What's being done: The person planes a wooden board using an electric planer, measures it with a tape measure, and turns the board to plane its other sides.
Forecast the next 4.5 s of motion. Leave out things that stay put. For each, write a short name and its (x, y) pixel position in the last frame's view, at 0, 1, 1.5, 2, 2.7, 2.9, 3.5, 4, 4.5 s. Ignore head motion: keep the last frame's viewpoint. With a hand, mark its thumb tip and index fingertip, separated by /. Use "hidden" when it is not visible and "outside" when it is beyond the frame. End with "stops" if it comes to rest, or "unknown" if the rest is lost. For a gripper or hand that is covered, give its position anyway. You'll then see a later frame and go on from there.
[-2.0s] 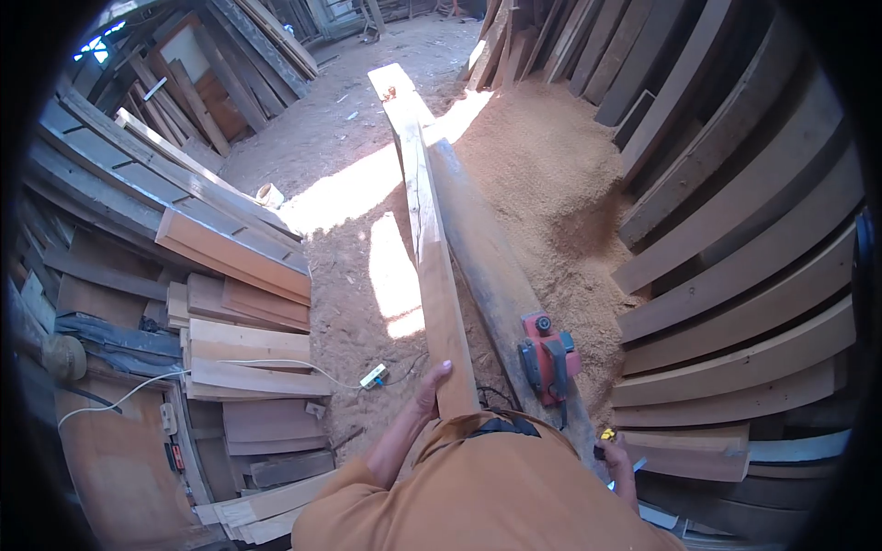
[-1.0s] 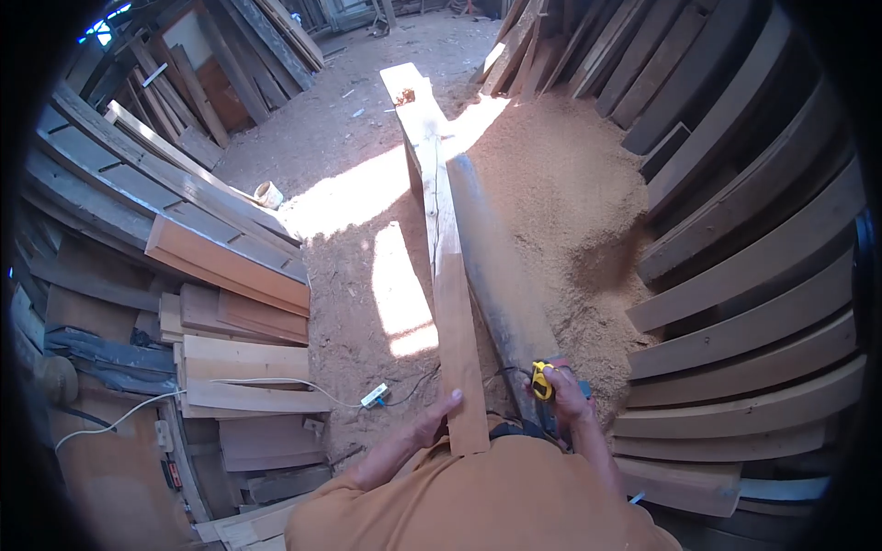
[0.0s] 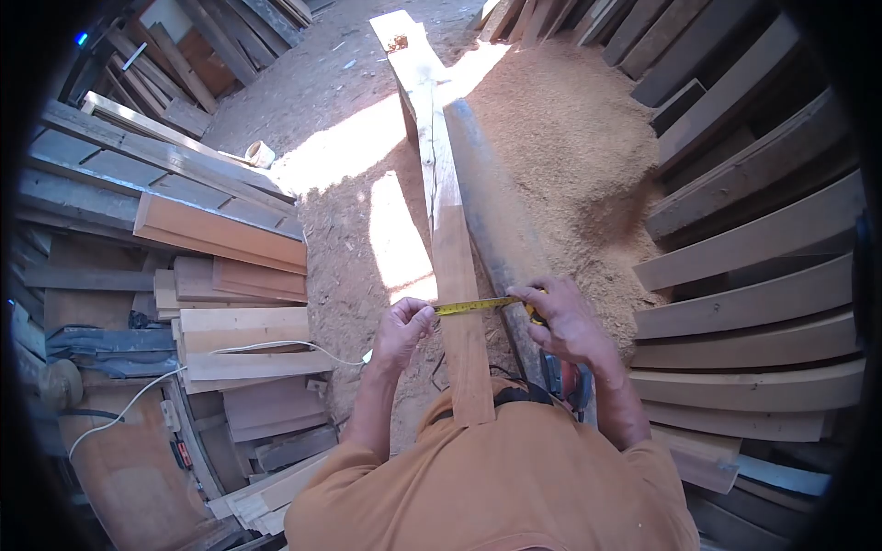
long pale wooden board: (451, 227) (452, 223) (453, 218) (469, 222) (462, 213) (468, 226) (480, 237) (470, 225) (448, 227)
yellow and black tape measure: (533, 310) (539, 311) (633, 360) (613, 405) (590, 448) stops
left hand: (433, 310)/(430, 310) (436, 305)/(430, 292) (438, 340)/(495, 335) (450, 322)/(521, 306) (449, 294)/(514, 273) (444, 310)/(519, 301) (467, 350)/(515, 341) (472, 353)/(502, 345) (444, 359)/(475, 349)
right hand: (532, 327)/(516, 293) (537, 330)/(529, 298) (621, 361)/(640, 343) (577, 441)/(594, 432) (599, 409)/(611, 402) (601, 394)/(612, 383) (526, 399)/(527, 362) (500, 404)/(525, 362) (515, 388)/(512, 380)

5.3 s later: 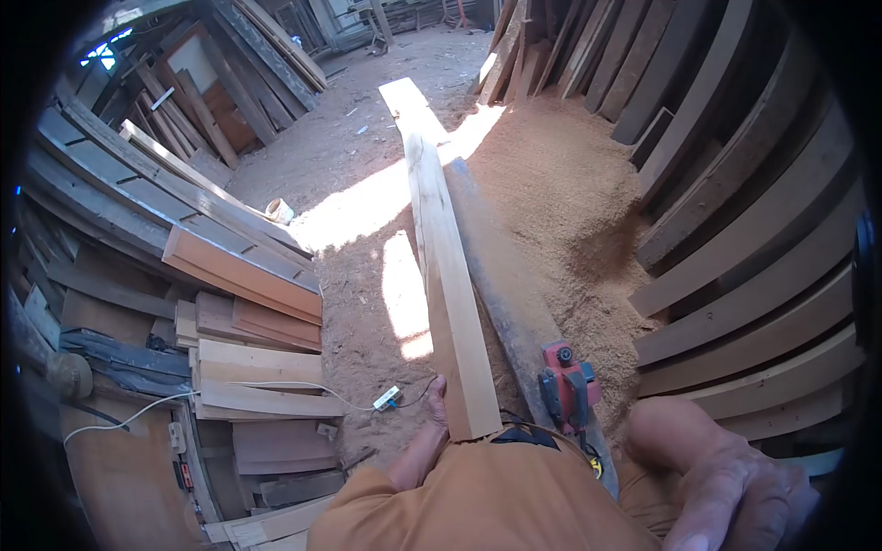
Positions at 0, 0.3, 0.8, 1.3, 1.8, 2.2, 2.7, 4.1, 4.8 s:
long pale wooden board: (441, 262) (442, 260) (443, 266) (446, 270) (447, 266) (461, 264) (476, 243) (464, 256) (461, 264)
left hand: (441, 376)/(467, 369) (444, 377)/(468, 371) (446, 376)/(469, 370) (454, 375)/(475, 370) (456, 375)/(477, 371) (478, 369)/(500, 370) (461, 310)/(510, 283) (465, 354)/(499, 349) (457, 401)/(435, 386)

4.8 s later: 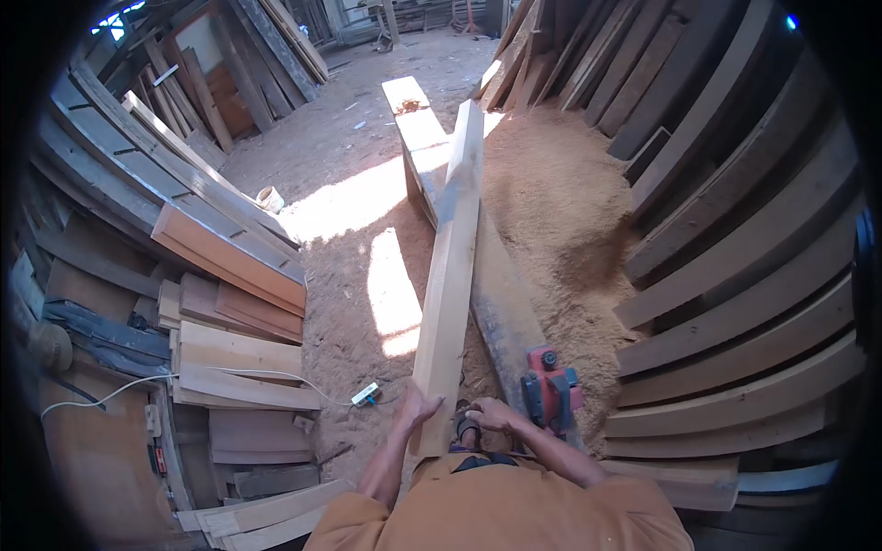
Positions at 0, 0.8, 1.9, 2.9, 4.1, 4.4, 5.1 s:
long pale wooden board: (453, 262) (465, 244) (460, 248) (492, 245) (499, 246) (488, 257) (486, 267)
left hand: (441, 398)/(419, 382) (359, 365)/(342, 339) (364, 305)/(356, 281) (418, 277)/(397, 244) (406, 273)/(398, 239) (408, 261)/(399, 227) (498, 364)/(491, 349)
right hand: (467, 415)/(472, 413) (534, 376)/(535, 371) (541, 349)/(540, 345) (584, 309)/(598, 295) (642, 258)/(642, 228) (633, 305)/(638, 280) (591, 368)/(609, 349)

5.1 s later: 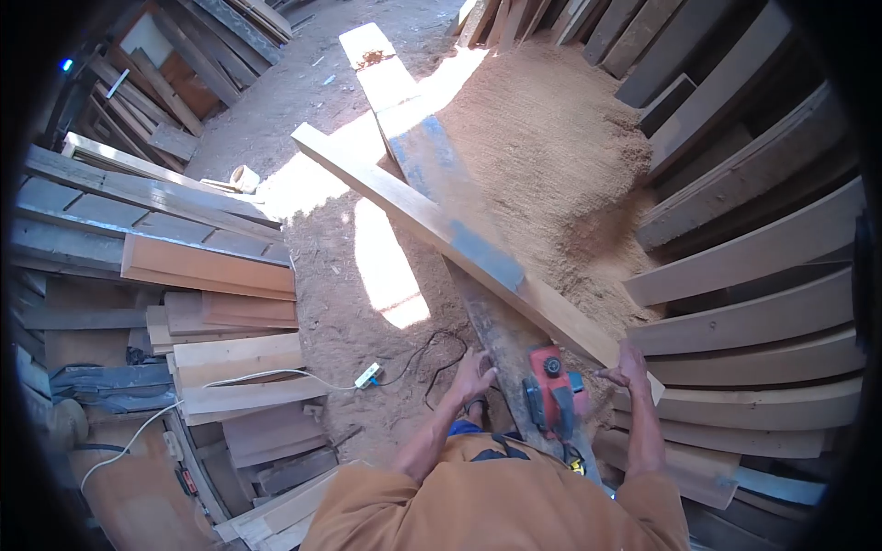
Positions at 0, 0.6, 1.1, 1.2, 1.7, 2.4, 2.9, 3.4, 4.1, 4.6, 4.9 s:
long pale wooden board: (475, 255) (485, 252) (499, 243) (502, 248) (519, 257) (496, 261) (487, 262) (468, 274) (481, 265) (447, 258) (404, 352)
left hand: (495, 372)/(487, 352) (489, 366)/(482, 353) (472, 403)/(464, 389) (468, 403)/(458, 391) (519, 317)/(493, 304) (529, 325)/(509, 324) (515, 293)/(486, 275) (530, 420)/(522, 387) (555, 433)/(561, 419) (475, 396)/(500, 379) (407, 528)/(472, 448)
right hand: (598, 375)/(620, 351) (605, 363)/(626, 338) (600, 357)/(611, 353) (600, 355)/(610, 353) (612, 351)/(616, 355) (608, 385)/(595, 394) (575, 396)/(532, 415) (538, 345)/(516, 345) (587, 420)/(577, 392) (536, 378)/(521, 354) (551, 433)/(497, 354)

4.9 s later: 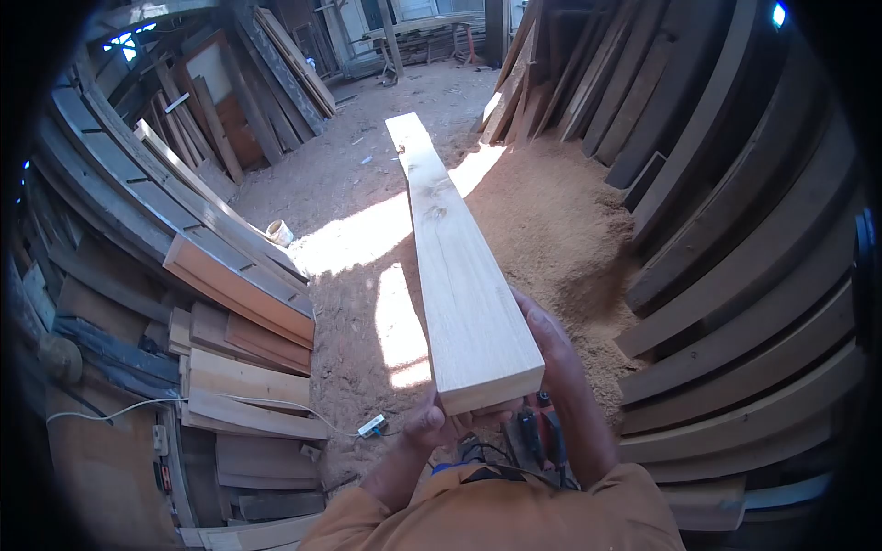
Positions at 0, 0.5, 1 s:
long pale wooden board: (452, 262) (427, 235) (440, 239)
left hand: (431, 412)/(484, 364) (338, 334)/(420, 284) (369, 338)/(447, 295)
right hand: (533, 307)/(501, 288) (558, 406)/(572, 391) (551, 419)/(564, 402)

